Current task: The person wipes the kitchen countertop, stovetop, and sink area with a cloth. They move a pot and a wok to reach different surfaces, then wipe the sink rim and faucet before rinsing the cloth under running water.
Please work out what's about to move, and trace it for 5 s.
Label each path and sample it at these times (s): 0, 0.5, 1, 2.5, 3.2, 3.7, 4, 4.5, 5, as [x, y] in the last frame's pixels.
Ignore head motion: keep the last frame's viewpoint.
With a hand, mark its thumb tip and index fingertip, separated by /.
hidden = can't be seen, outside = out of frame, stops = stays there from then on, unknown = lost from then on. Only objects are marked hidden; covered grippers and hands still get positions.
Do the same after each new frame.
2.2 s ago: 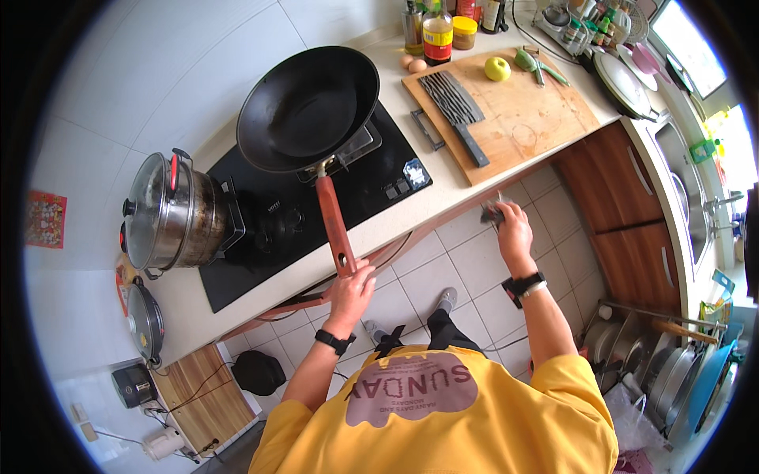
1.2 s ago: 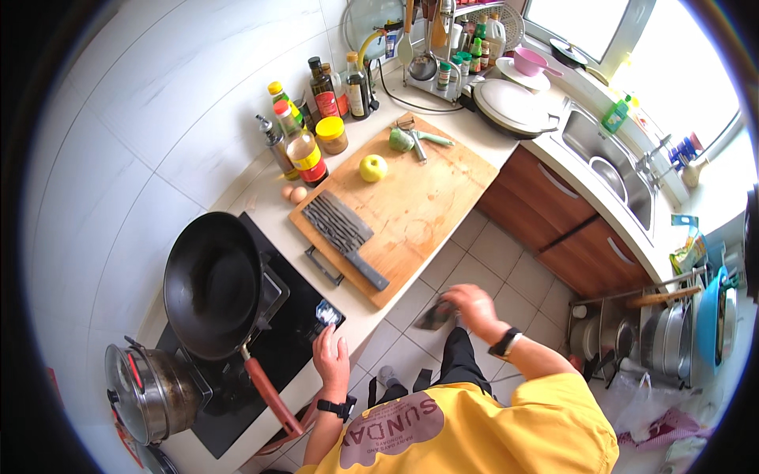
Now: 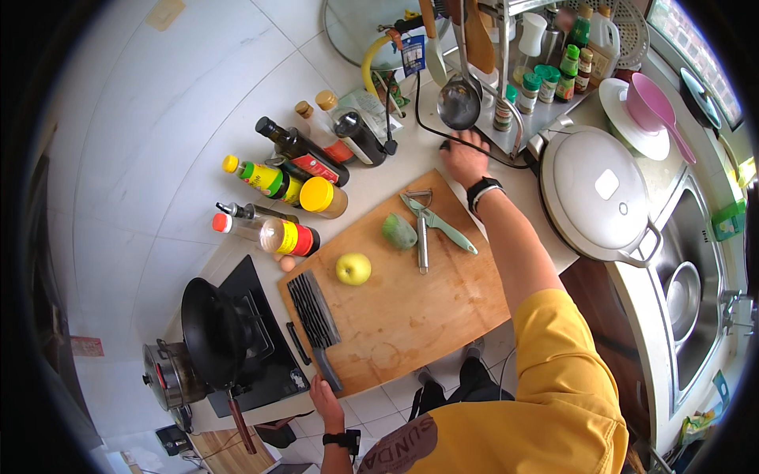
gray cleaning cloth: [451, 143] [489, 175] [541, 268] [566, 274] [354, 375] [276, 249] [290, 275] [395, 398] [294, 398]
wooden cutting board: [395, 284] [395, 284] [395, 284] [415, 272] [421, 266] stops
left hand: [323, 382]/[320, 374] [323, 378]/[317, 371] [307, 362]/[314, 356] [351, 348]/[352, 342] [331, 415]/[334, 423] [340, 452]/[341, 452] [332, 447]/[335, 450] [334, 447]/[338, 448] [325, 452]/[328, 452]
right hand: [445, 152]/[452, 136] [474, 192]/[484, 168] [538, 286]/[540, 266] [575, 283]/[565, 250] [362, 376]/[344, 361] [279, 267]/[269, 254] [301, 296]/[288, 288] [402, 408]/[389, 400] [311, 413]/[292, 409]

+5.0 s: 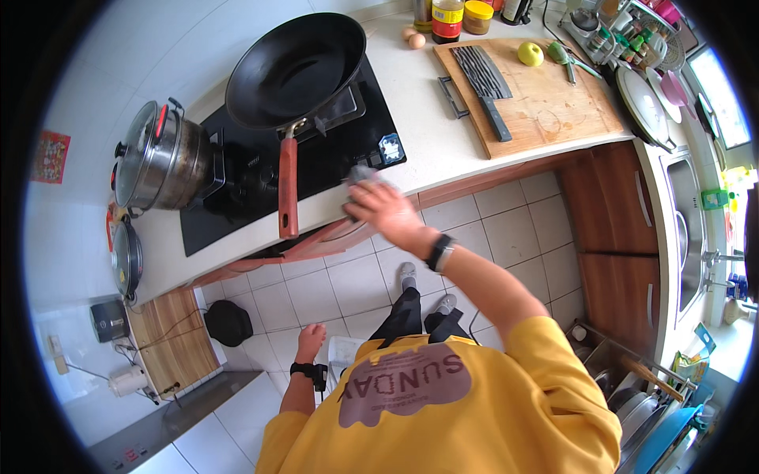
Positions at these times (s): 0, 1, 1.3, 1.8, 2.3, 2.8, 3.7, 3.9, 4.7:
gray cleaning cloth: [359, 187] [391, 203] [331, 229] [495, 172] [588, 149] [621, 174] [642, 119] [649, 110] [624, 84]
left hand: [321, 327]/[323, 330] [278, 249]/[278, 248] [277, 244]/[278, 241] [302, 258]/[296, 253] [414, 249]/[406, 241] [550, 187]/[546, 175] [615, 117]/[594, 94] [615, 119]/[595, 95] [619, 121]/[600, 97]
right hand: [372, 216]/[348, 205] [394, 196]/[402, 195] [337, 213]/[331, 212] [498, 163]/[492, 158] [588, 147]/[588, 143] [624, 173]/[621, 166] [644, 135]/[639, 118] [647, 116]/[643, 106] [630, 92]/[625, 81]

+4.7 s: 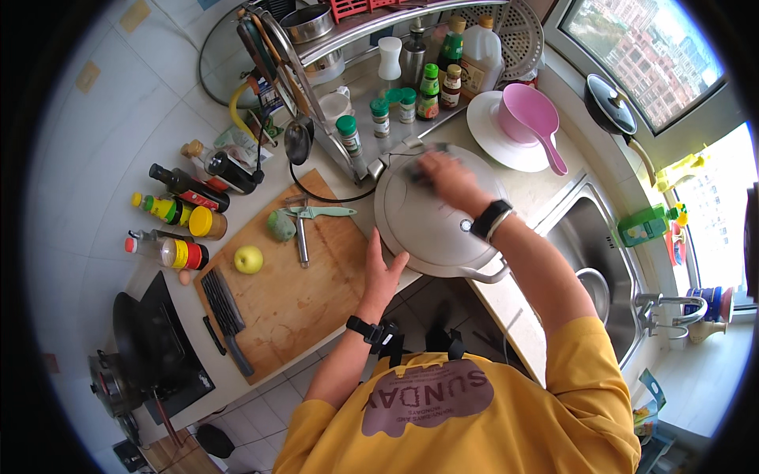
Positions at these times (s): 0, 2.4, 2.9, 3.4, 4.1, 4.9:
gray cleaning cloth: [421, 171] [440, 258] [543, 265] [451, 158] [466, 232] [470, 221]
left hand: [406, 254]/[376, 227] [370, 244]/[363, 216] [408, 241]/[399, 216] [419, 263]/[395, 218] [421, 262]/[399, 212] [415, 263]/[398, 212]
right hand: [433, 180]/[423, 164] [439, 299]/[424, 283] [551, 262]/[544, 246] [456, 169]/[441, 153] [440, 259]/[443, 229] [437, 239]/[437, 220]

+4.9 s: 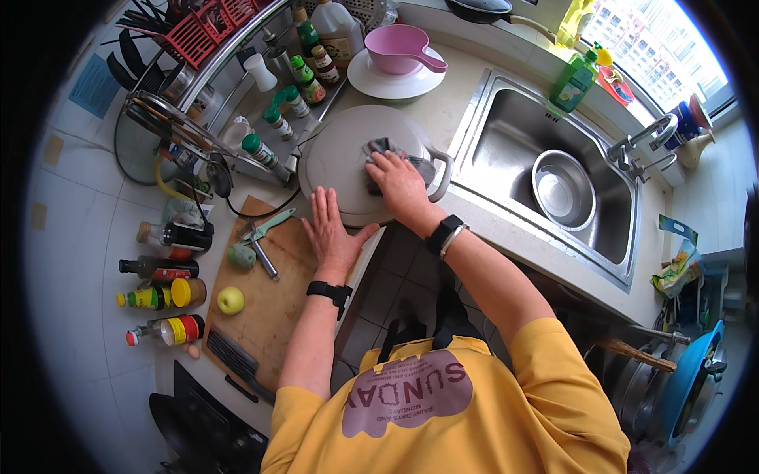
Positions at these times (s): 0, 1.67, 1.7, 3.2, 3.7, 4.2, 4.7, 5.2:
gray cleaning cloth: [394, 161] [429, 180] [428, 178] [406, 181] [495, 197] [475, 201] [465, 215] [474, 218]
round beige electric griddle lid: [366, 161] [366, 161] [366, 161] [366, 161] [366, 161] [366, 161] [359, 145] [339, 132]
left hand: [370, 226]/[329, 190] [390, 229]/[372, 181] [390, 229]/[373, 181] [396, 212]/[385, 171] [412, 225]/[394, 170] [407, 165]/[397, 156] [410, 159]/[401, 155] [361, 107]/[359, 104]
right hand: [373, 192]/[364, 176] [429, 202]/[422, 179] [429, 203]/[422, 181] [415, 228]/[404, 212] [493, 210]/[489, 201] [487, 210]/[493, 174] [477, 222]/[476, 198] [488, 225]/[486, 203]

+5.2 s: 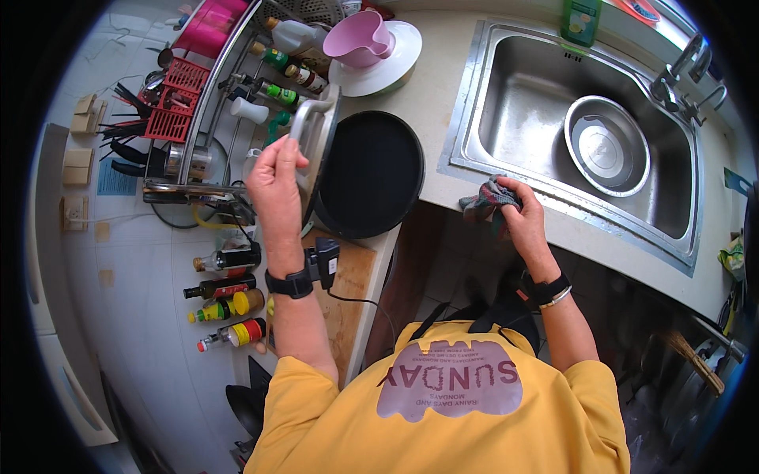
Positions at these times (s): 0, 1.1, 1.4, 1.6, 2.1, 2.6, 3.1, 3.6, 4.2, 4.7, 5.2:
gray cleaning cloth: [487, 203] [627, 245] [482, 191] [501, 192] [488, 61] [451, 59] [459, 57] [426, 146] [476, 40] [424, 37] [528, 40]
round beige electric griddle lid: [313, 154] [363, 171] stops
pink plastic water ladle: [358, 39] [358, 39] [358, 39] [358, 39] [358, 39] [358, 39] [356, 41] [341, 50] [315, 126] [322, 161] [323, 165]
left hand: [297, 141]/[302, 134] [433, 193]/[421, 175] [437, 212]/[416, 179] [419, 218]/[396, 182] [396, 207]/[366, 183] [370, 186]/[346, 171] [366, 53]/[383, 60] [335, 72]/[353, 79] [293, 201]/[317, 200] [297, 245]/[317, 237] [276, 249]/[320, 234]
right hand: [506, 207]/[500, 182] [598, 245]/[610, 227] [454, 216]/[442, 199] [497, 220]/[479, 207] [500, 57]/[485, 43] [452, 85]/[442, 68] [461, 74]/[448, 64] [446, 150]/[430, 146] [478, 41]/[473, 20] [426, 43]/[420, 38] [531, 38]/[527, 32]

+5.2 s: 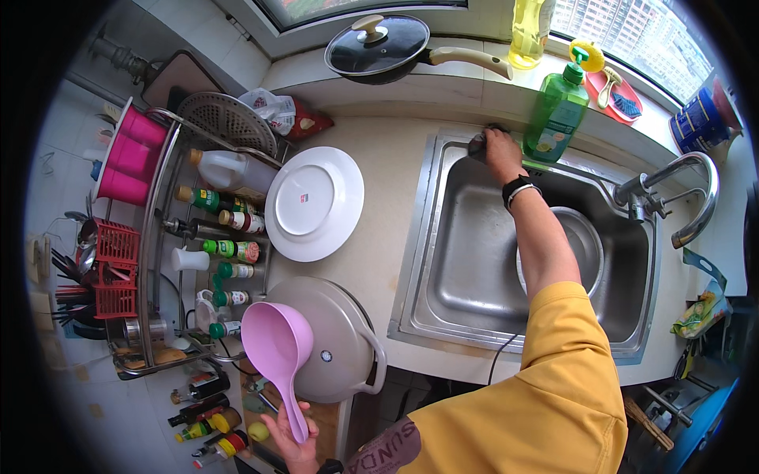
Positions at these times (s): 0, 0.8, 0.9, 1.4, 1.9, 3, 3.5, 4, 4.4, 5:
gray cleaning cloth: [483, 143] [375, 230] [374, 256] [404, 312] [563, 349] [651, 326] [669, 278] [666, 349] [661, 292] [672, 209]
left hand: [254, 416]/[288, 396] [273, 426]/[304, 404] [282, 421]/[311, 403] [312, 418]/[337, 409] [396, 395]/[402, 386] [419, 319]/[407, 302] [415, 322]/[396, 303] [418, 323]/[398, 303] [425, 329]/[403, 308] [427, 340]/[396, 320]
right hand: [486, 142]/[482, 133] [379, 257]/[366, 246] [379, 283]/[366, 271] [394, 339]/[389, 328] [542, 367]/[553, 353] [644, 328]/[654, 322] [657, 282]/[667, 277] [657, 347]/[666, 345] [652, 298]/[663, 286] [668, 222]/[673, 203]

